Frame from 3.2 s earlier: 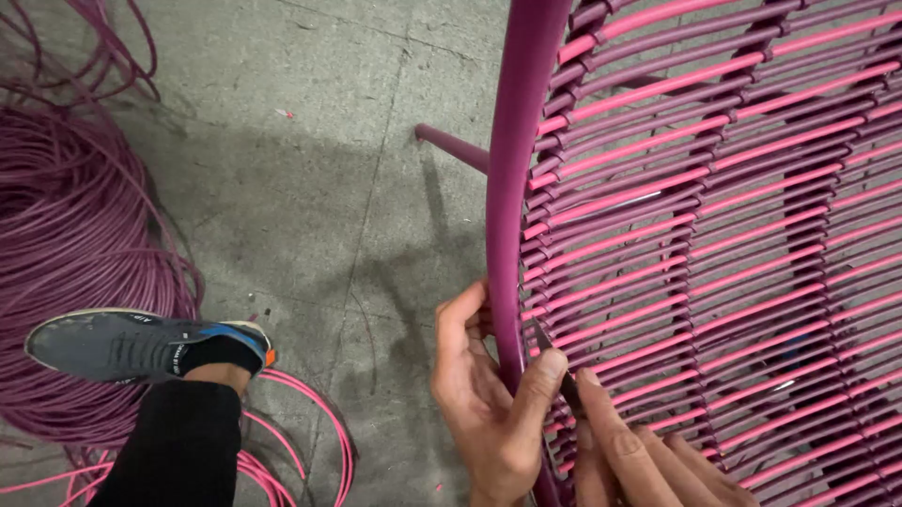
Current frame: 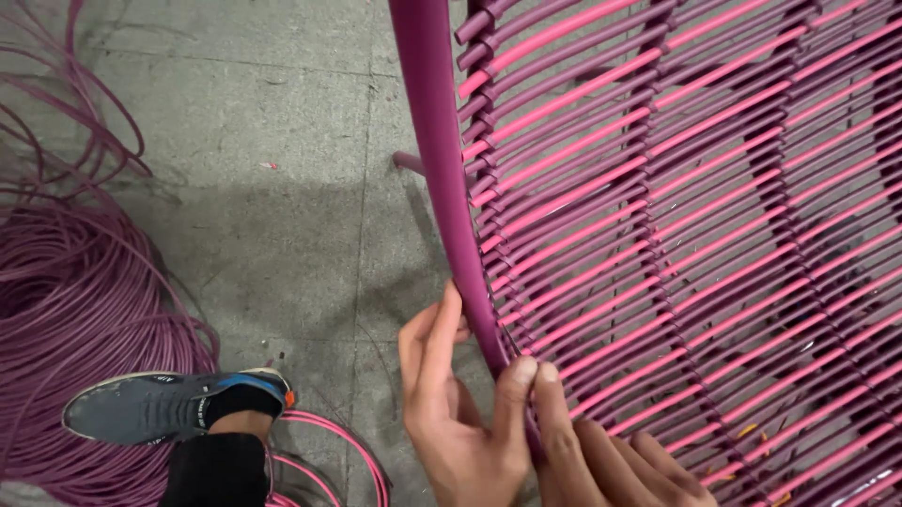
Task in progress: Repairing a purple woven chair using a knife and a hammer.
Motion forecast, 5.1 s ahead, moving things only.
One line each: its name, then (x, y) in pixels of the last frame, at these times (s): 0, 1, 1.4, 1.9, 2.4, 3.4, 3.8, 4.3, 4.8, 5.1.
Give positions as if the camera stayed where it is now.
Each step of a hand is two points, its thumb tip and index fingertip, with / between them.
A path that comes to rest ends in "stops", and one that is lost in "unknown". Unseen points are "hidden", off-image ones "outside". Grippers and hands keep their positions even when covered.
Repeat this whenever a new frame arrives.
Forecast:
knife with a wooden handle: (516, 355) (503, 349) (502, 344) (498, 346) (496, 337) (488, 328) (493, 327) hidden hidden hidden
left hand: (522, 359)/(454, 285) (513, 353)/(457, 286) (508, 355)/(459, 290) (504, 354)/(459, 297) (509, 349)/(462, 291) (492, 336)/(458, 290) (494, 335)/(464, 293) (501, 339)/(468, 294) (516, 359)/(456, 283) (510, 351)/(453, 281)
right hand: (567, 425)/(553, 372) (545, 427)/(539, 368) (543, 418)/(540, 366) (537, 428)/(529, 366) (537, 431)/(533, 362) (527, 420)/(513, 342) (522, 431)/(521, 344) (522, 432)/(526, 351) (539, 447)/(528, 376) (537, 436)/(522, 365)

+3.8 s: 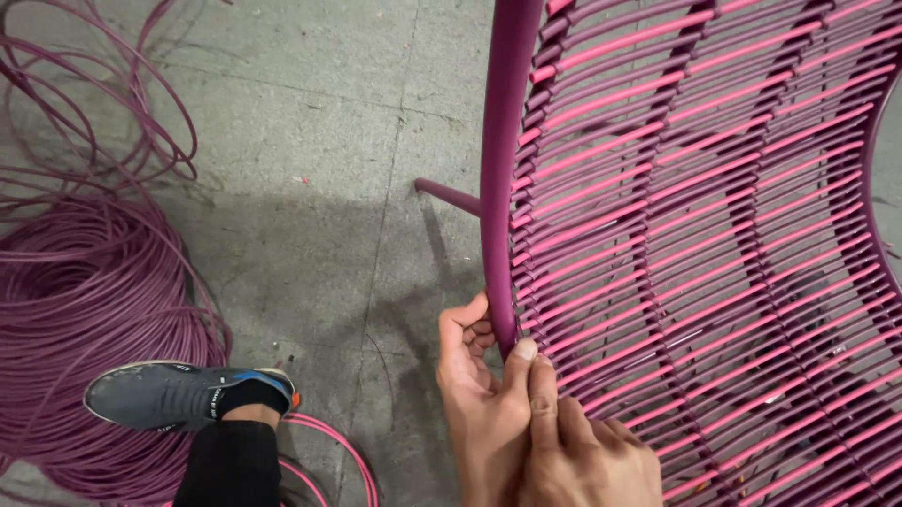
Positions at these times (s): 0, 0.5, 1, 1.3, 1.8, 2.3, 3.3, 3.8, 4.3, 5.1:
knife with a wooden handle: (523, 334) hidden hidden hidden hidden (528, 345) hidden hidden (523, 342) (617, 360)
left hand: (528, 340)/(500, 300) (534, 344)/(505, 301) (551, 361)/(499, 289) (546, 354)/(495, 287) (543, 350)/(495, 288) (542, 349)/(494, 287) (531, 347)/(503, 294) (531, 351)/(502, 298) (532, 348)/(505, 302) (528, 359)/(505, 306)
right hand: (545, 434)/(550, 350) (545, 435)/(556, 357) (564, 447)/(559, 379) (562, 437)/(554, 368) (566, 432)/(553, 367) (564, 428)/(551, 366) (545, 432)/(554, 364) (542, 435)/(555, 367) (525, 437)/(551, 369) (548, 435)/(574, 375)

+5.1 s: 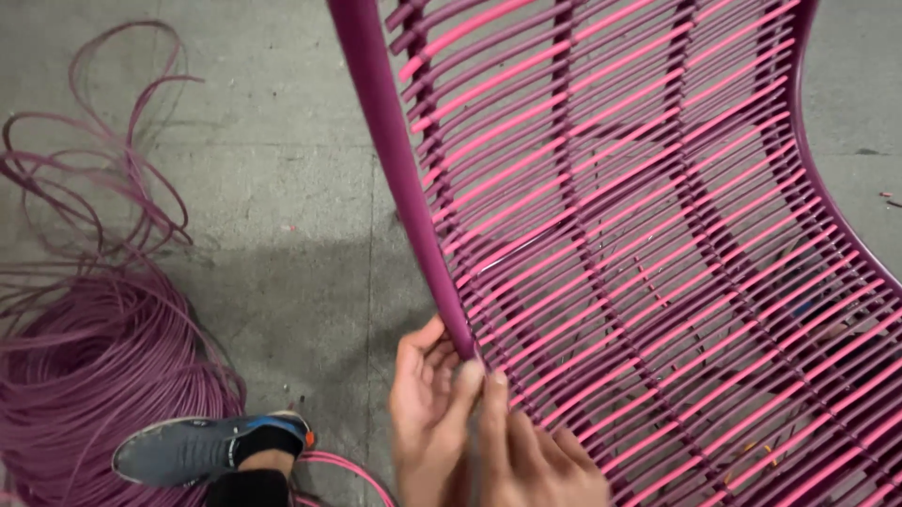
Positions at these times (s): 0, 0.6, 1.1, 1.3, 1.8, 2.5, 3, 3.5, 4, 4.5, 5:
knife with a wooden handle: (545, 350) (621, 353) (534, 291) (517, 279) (528, 268) (494, 284) (499, 294) (514, 282) (539, 338) (546, 342) (558, 352)
left hand: (473, 363)/(449, 316) (493, 346)/(453, 307) (490, 361)/(457, 300) (475, 355)/(447, 298) (462, 337)/(459, 301) (468, 334)/(457, 306) (478, 369)/(453, 314) (478, 362)/(455, 305) (466, 332)/(448, 298) (481, 350)/(455, 309) (487, 350)/(479, 351)
right hand: (500, 432)/(510, 371) (622, 377)/(625, 327) (509, 334)/(517, 313) (493, 331)/(514, 316) (511, 294)/(501, 284) (481, 331)/(475, 308) (481, 334)/(503, 324) (496, 318)/(495, 301) (535, 355)/(528, 329) (541, 358)/(532, 332) (546, 373)/(546, 341)

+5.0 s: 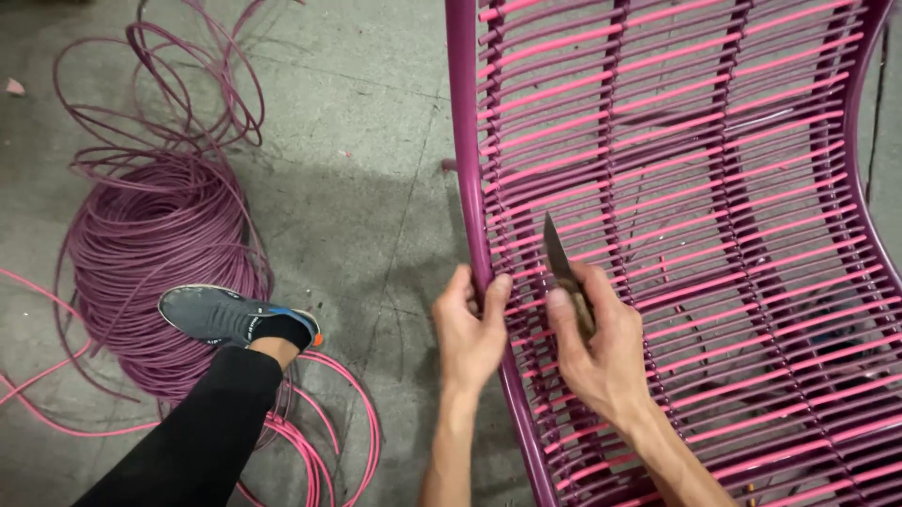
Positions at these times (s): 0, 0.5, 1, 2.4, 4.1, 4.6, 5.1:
knife with a wooden handle: (567, 282) (574, 272) (573, 275) (569, 306) hidden hidden hidden
left hand: (504, 276)/(496, 279) (497, 264)/(496, 277) (499, 223)/(469, 209) (513, 48)/(489, 49) outside outside outside
right hand: (551, 296)/(558, 272) (543, 293)/(555, 268) (552, 289)/(558, 271) (558, 313)/(563, 296) unknown

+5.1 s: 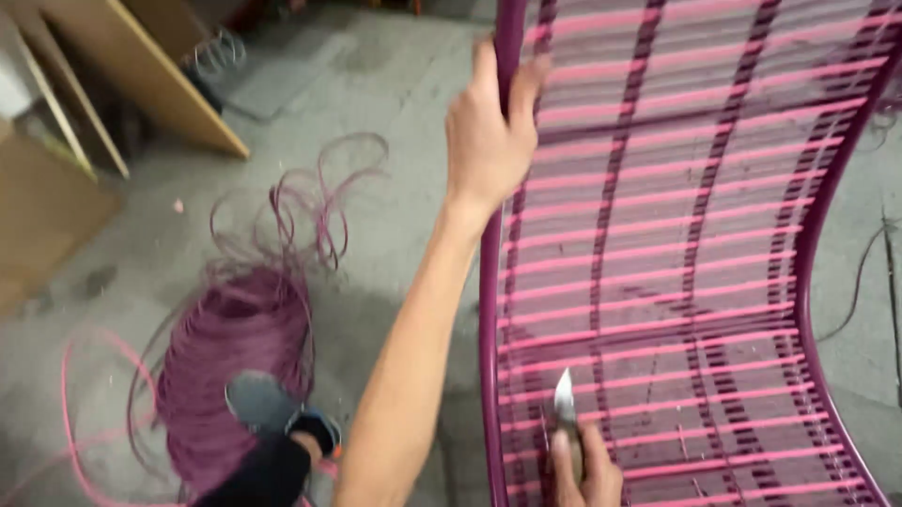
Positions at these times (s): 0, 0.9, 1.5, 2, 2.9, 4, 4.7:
knife with a wooden handle: hidden (590, 349) (548, 290) (533, 289) (520, 313) (511, 409) (511, 411)
left hand: (536, 71)/(518, 59) (479, 332)/(477, 314) (487, 321)/(489, 292) (491, 345)/(494, 323) (492, 348)/(494, 334) (473, 363)/(480, 339) (475, 354)/(481, 341)

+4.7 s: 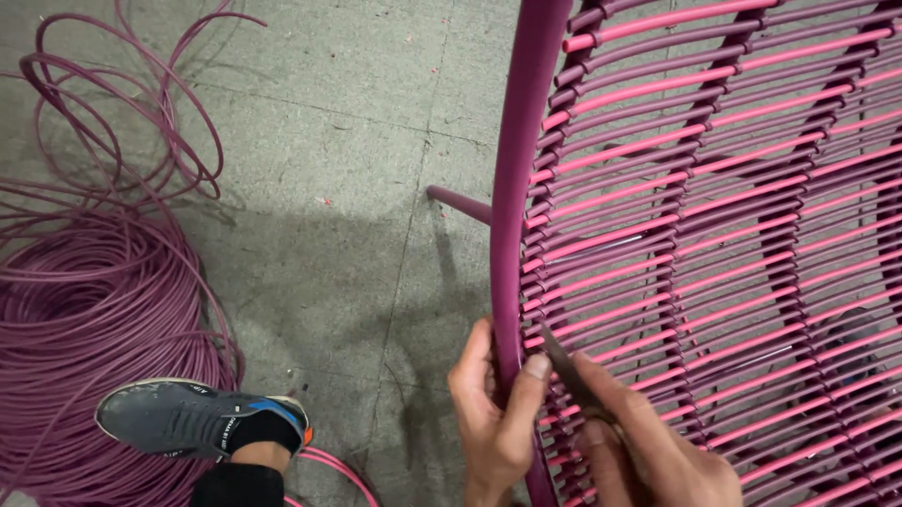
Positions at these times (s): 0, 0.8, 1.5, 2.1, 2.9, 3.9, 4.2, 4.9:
knife with a wooden handle: (591, 403) (639, 344) (589, 288) (578, 308) (685, 313) (574, 386) (573, 386) (558, 376)
left hand: (539, 352)/(535, 321) (539, 336)/(536, 318) (547, 364)/(548, 325) (526, 343)/(515, 322) (543, 327)/(541, 337) (559, 360)/(561, 354) stops
right hand: (597, 425)/(594, 362) (630, 358)/(624, 332) (553, 329)/(582, 324) (545, 324)/(561, 328) (713, 331)/(661, 300) (604, 435)/(591, 373) (600, 435)/(587, 369) (592, 440)/(578, 367)

